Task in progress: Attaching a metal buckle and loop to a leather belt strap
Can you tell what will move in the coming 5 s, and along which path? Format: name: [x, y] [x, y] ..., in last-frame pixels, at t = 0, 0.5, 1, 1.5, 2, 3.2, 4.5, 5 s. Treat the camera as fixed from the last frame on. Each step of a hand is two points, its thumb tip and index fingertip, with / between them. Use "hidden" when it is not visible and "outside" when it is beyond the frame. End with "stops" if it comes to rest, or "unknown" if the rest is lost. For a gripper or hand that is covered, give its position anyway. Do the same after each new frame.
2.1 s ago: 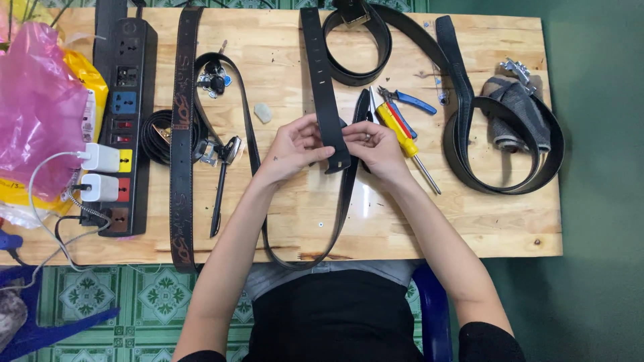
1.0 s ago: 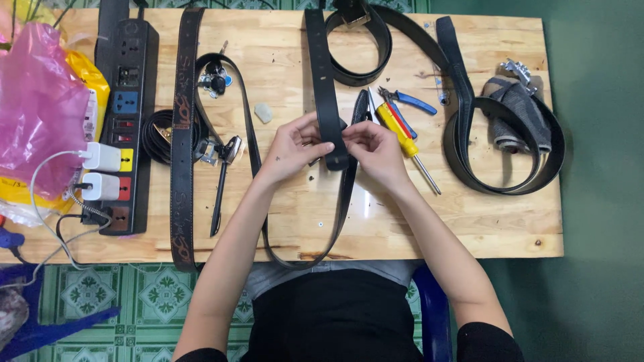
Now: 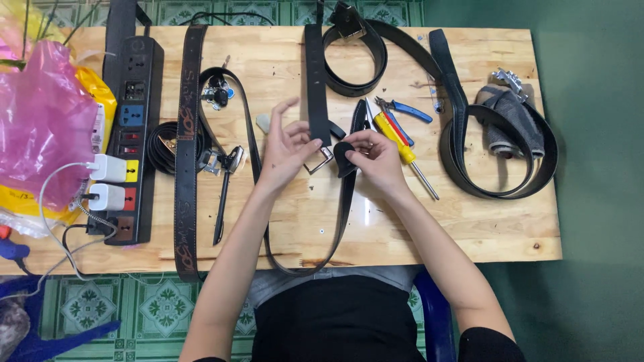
black leather belt strap with punched holes: [317, 96] [316, 94] [299, 88] [308, 89] [327, 101] [327, 99] [322, 97] [318, 96]
left hand: [319, 142]/[301, 104] [330, 148]/[330, 139] [301, 124]/[304, 124] [315, 132]/[316, 129] [340, 154]/[339, 148] [338, 150]/[335, 148] [339, 153]/[337, 135] [328, 151]/[329, 132]
right hand: [343, 154]/[344, 135] [337, 150]/[343, 131] [309, 192]/[312, 187] [329, 163]/[330, 157] [347, 155]/[347, 140] [350, 151]/[357, 144] [344, 154]/[358, 135] [333, 156]/[342, 143]

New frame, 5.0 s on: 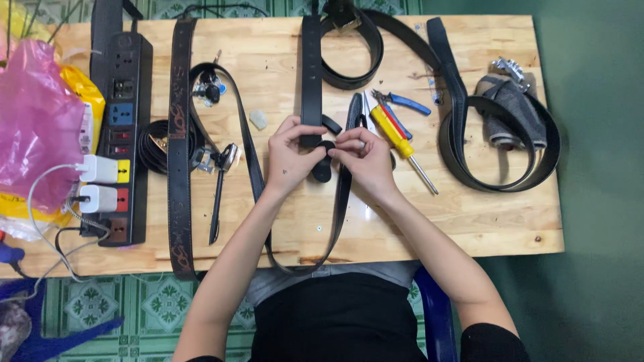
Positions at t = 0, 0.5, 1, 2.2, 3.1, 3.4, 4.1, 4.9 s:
black leather belt strap with punched holes: [311, 93] [311, 92] [309, 92] [320, 95] [312, 99] [289, 82] [294, 86] [299, 86]
silver metal pin buckle: [307, 159] [307, 159] [307, 159] [307, 159] [307, 159] [307, 159] [315, 167] [336, 164]
left hand: [323, 149]/[323, 129] [327, 151]/[323, 125] [328, 150]/[322, 122] [323, 151]/[328, 118] [323, 152]/[322, 142] [298, 124]/[293, 107] [296, 125]/[298, 114] [301, 127]/[301, 118]
right hand: [328, 153]/[338, 139] [333, 152]/[334, 134] [337, 147]/[338, 129] [335, 155]/[337, 136] [330, 156]/[343, 125] [325, 157]/[325, 148] [306, 177]/[317, 168] [319, 177]/[324, 137]

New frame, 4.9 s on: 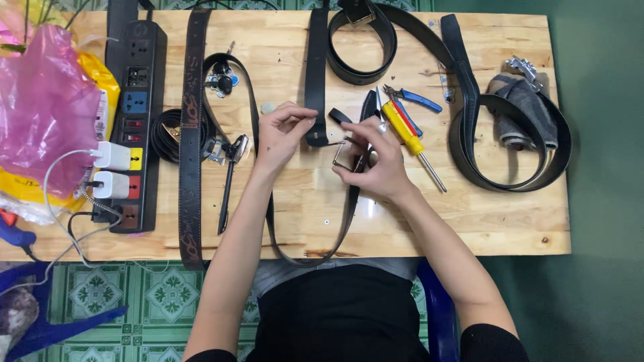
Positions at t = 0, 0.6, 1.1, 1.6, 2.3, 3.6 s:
silver metal pin buckle: [350, 156] [322, 198] [319, 200] [338, 167] [353, 137] [341, 136]
left hand: [315, 118]/[316, 110] [317, 118]/[320, 112] [318, 120]/[320, 112] [317, 119]/[320, 111] [325, 126]/[316, 95] [319, 117]/[308, 94]
right hand: [333, 168]/[340, 128] [338, 183]/[329, 173] [324, 219]/[326, 195] [340, 162]/[333, 163] [364, 133]/[349, 129] [349, 143]/[348, 127]

